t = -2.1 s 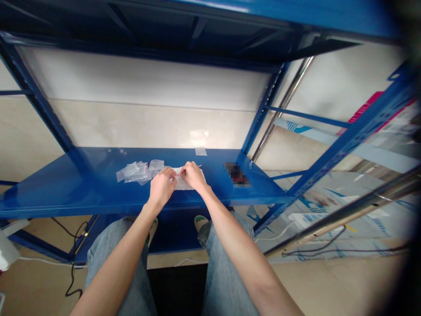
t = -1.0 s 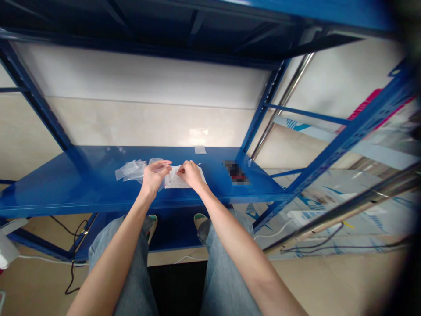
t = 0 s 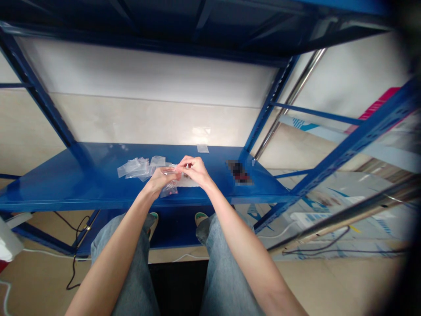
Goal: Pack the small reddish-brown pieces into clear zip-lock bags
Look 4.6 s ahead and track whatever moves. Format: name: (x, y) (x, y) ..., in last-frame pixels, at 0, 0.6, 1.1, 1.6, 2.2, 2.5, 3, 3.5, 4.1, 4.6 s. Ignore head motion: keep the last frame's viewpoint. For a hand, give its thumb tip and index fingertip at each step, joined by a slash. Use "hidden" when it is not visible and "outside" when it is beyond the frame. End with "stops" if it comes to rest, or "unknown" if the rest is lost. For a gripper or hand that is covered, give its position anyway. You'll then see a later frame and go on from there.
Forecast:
small clear zip-lock bag: (169, 185) (169, 184) (170, 187) (170, 188) (173, 189) (174, 187) (185, 178) (183, 175) (180, 177) (182, 180)
left hand: (182, 176)/(181, 176) (179, 173)/(177, 172) (181, 177)/(179, 177) (183, 178)/(182, 177) (186, 180)/(185, 180) (185, 177)/(185, 174) (193, 185)/(192, 180) (190, 180)/(188, 177) (177, 165)/(179, 173) (178, 166)/(177, 169)
right hand: (175, 167)/(176, 170) (186, 174)/(185, 175) (186, 175)/(184, 176) unknown

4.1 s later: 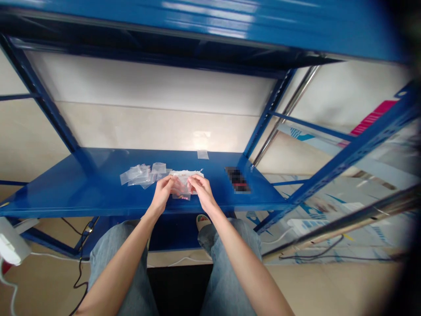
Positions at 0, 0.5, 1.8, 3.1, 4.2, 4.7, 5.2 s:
small clear zip-lock bag: (181, 187) (182, 188) (187, 190) (210, 175) (209, 172) (214, 172) (214, 172)
small clear zip-lock bag: hidden hidden hidden hidden (153, 176) (183, 195) (180, 196)
left hand: (178, 176)/(180, 183) (179, 177)/(178, 179) (185, 182)/(184, 187) (154, 173)/(152, 185) (160, 177)/(157, 164) (189, 202)/(192, 182) (187, 204)/(187, 176)
right hand: (189, 178)/(189, 183) (190, 180)/(190, 185) (188, 185)/(194, 191) (217, 166)/(218, 170) (210, 173)/(206, 163) (197, 180)/(193, 180) (199, 181)/(196, 182)

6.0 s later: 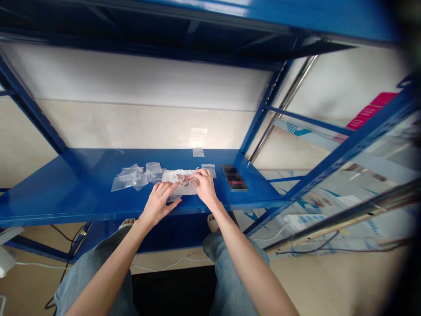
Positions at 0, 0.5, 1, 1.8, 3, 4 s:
small clear zip-lock bag: (173, 198) (175, 200) (172, 198) (166, 189) (172, 191) (172, 193)
left hand: (179, 199)/(181, 183) (181, 201)/(183, 185) (180, 199)/(178, 180) (175, 193)/(165, 171) (177, 198)/(168, 171) (179, 196)/(170, 175)
right hand: (194, 179)/(190, 179) (187, 181)/(186, 182) (188, 180)/(186, 182) (189, 179)/(187, 181) (172, 189)/(170, 190) (181, 188)/(179, 182)

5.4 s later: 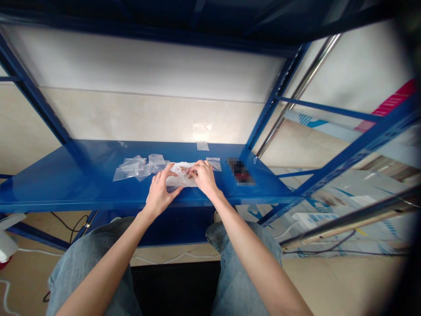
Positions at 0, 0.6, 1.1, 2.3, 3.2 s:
right hand: (190, 172)/(189, 174) (185, 173)/(184, 175) (189, 174)/(189, 175) (193, 173)/(192, 174) (185, 175)/(180, 173)

